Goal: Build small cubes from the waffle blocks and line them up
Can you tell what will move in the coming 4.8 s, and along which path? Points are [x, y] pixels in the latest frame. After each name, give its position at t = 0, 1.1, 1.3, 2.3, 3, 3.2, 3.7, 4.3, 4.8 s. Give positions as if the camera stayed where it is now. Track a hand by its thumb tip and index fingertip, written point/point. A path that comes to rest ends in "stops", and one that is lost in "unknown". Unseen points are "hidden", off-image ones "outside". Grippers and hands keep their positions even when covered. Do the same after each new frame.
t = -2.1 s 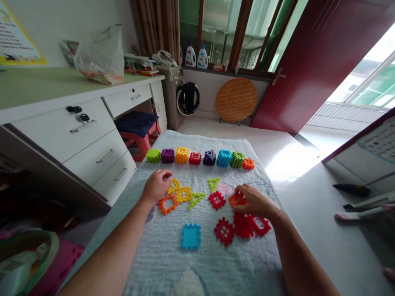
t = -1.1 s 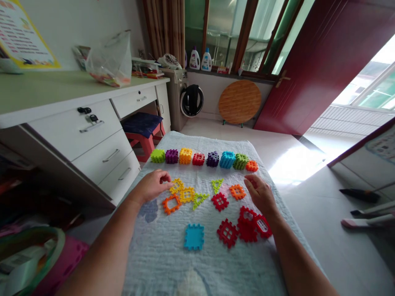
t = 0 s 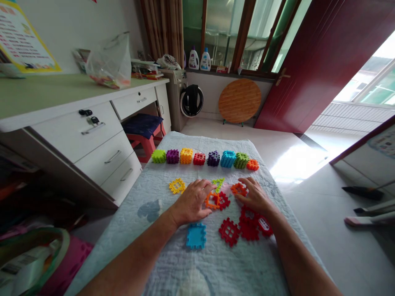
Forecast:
orange lattice square block: [238, 190] [238, 189] [236, 188] [253, 163] [252, 163] [252, 164] hidden hidden hidden
orange open-frame square block: [213, 201] [237, 187] [236, 187] [254, 161] [252, 161] [252, 161] [255, 161] hidden hidden
red open-frame square block: [249, 215] [249, 215] [249, 215] [249, 215] [249, 215] [249, 215] [249, 215] [240, 196] [237, 195]
left hand: [211, 208]/[218, 191] [179, 178]/[180, 175] stops
right hand: [236, 193]/[236, 181] [232, 190]/[241, 189] [232, 189]/[241, 188] [253, 166]/[251, 159] [251, 169]/[249, 161] [252, 170]/[249, 160] [253, 205]/[251, 196] [244, 193]/[237, 190] [255, 244]/[246, 220]

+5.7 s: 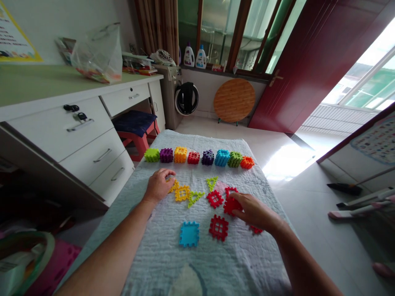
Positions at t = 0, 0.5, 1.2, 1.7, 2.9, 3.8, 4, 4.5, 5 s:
solid red square block: [232, 206] [229, 206] [215, 198] [215, 199] [195, 154] stops
red four-pane square block: [215, 199] [215, 199] [214, 201] [215, 202] [194, 157] [192, 156] [192, 157] hidden hidden
red square block with white sticker: [256, 229] [256, 229] [256, 229] [256, 229] [256, 229] [256, 229] [256, 229] [256, 229] [251, 217]
right hand: [234, 210]/[231, 208] [228, 217]/[226, 202] [217, 206]/[209, 195] [219, 207]/[210, 196] [195, 161]/[197, 152] [192, 163]/[194, 155] [191, 162]/[193, 149] [238, 188]/[236, 181] [246, 215]/[238, 200]

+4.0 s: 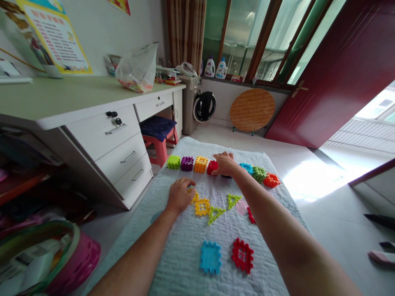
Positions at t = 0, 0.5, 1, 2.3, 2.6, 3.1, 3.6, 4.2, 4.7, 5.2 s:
red four-pane square block: [243, 256] [243, 256] [243, 256] [239, 235] [234, 238] [237, 238] [237, 238] [236, 245] [236, 219] [231, 212]
red square block with white sticker: [292, 266] [292, 266] [288, 253] [233, 217] stops
right hand: [212, 174]/[214, 160] [265, 211]/[262, 201] [276, 246]/[265, 224] [236, 250]/[233, 226] [235, 250]/[233, 233] [235, 211]/[233, 209] [224, 200]/[221, 192] [241, 259]/[236, 244] [239, 231]/[233, 214] [231, 222]/[228, 208]

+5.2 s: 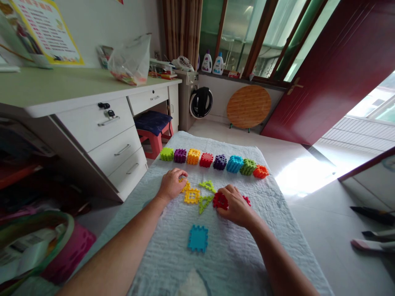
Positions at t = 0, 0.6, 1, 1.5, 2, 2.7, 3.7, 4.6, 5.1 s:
red open-frame square block: [246, 201] [246, 201] [246, 205] [244, 205] [211, 157] [202, 155] hidden hidden hidden
red four-pane square block: [220, 200] [251, 193] [243, 200] [243, 201] [214, 157] [206, 154] [207, 156] hidden hidden
red square block with white sticker: [220, 202] [252, 196] [244, 203] [243, 203] [214, 158] [205, 156] hidden hidden hidden
yellow window square block: [192, 196] [192, 196] [192, 196] [192, 196] [192, 196] [192, 196] [192, 196] [187, 186] [183, 188]
left hand: [185, 179]/[187, 177] [185, 179]/[187, 177] [185, 179]/[187, 177] [185, 179]/[187, 177] [185, 180]/[187, 177] [185, 180]/[187, 177] [181, 186]/[185, 178] [192, 184]/[193, 185] [187, 185]/[182, 187]
right hand: [220, 209]/[217, 196] [249, 200]/[246, 183] [245, 211]/[238, 194] [246, 211]/[240, 201] [214, 166]/[211, 156] [206, 163]/[205, 152] [200, 209]/[196, 201] [215, 201]/[210, 199] [215, 201]/[210, 199]

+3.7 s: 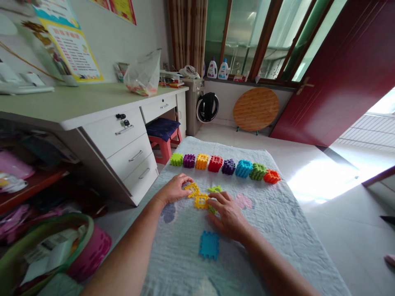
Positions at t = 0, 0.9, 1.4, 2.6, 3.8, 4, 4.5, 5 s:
yellow lattice square block: [193, 190] [198, 186] [193, 189] [192, 180] [199, 199] [199, 199] [199, 200] [198, 183]
yellow window square block: [201, 201] [197, 191] [193, 192] [198, 201] [199, 202] [200, 202] [199, 202] [197, 185]
left hand: [191, 191]/[195, 183] [202, 189]/[203, 190] [197, 190]/[192, 191] [193, 182]/[194, 181] [200, 211]/[206, 194] [201, 210]/[205, 194] [200, 210]/[205, 195] [199, 192]/[202, 180]
right hand: [210, 215]/[206, 206] [226, 207]/[220, 204] stops

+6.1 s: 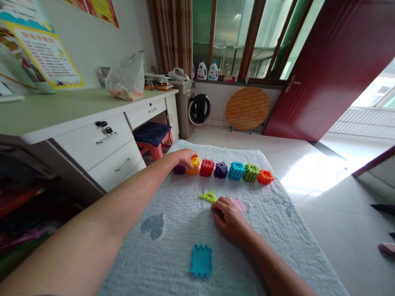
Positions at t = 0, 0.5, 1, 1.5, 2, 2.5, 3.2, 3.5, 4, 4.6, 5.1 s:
solid blue square block: [201, 261] [201, 261] [201, 261] [202, 237] [205, 227] [238, 168] stops
lime green triangle block: hidden hidden [221, 219] [221, 219] [221, 219] [221, 219] [221, 219] [221, 219] [225, 209] [222, 212] [227, 213]
left hand: [191, 169]/[197, 160] [192, 169]/[198, 159] [208, 187]/[210, 178] [196, 192]/[198, 191] [194, 190]/[196, 190] [194, 191]/[196, 191] [195, 192]/[196, 191] [195, 192]/[196, 191] [199, 198]/[203, 193] [205, 202]/[204, 201] [204, 205]/[207, 204]
right hand: [218, 215]/[213, 214] [218, 215]/[213, 214] [214, 227]/[209, 220] [207, 246]/[201, 243] [203, 242]/[201, 220] [239, 176]/[235, 165] [239, 171]/[237, 159] [226, 220]/[218, 211] [226, 214]/[225, 210] [230, 217]/[219, 208] [238, 217]/[223, 211]

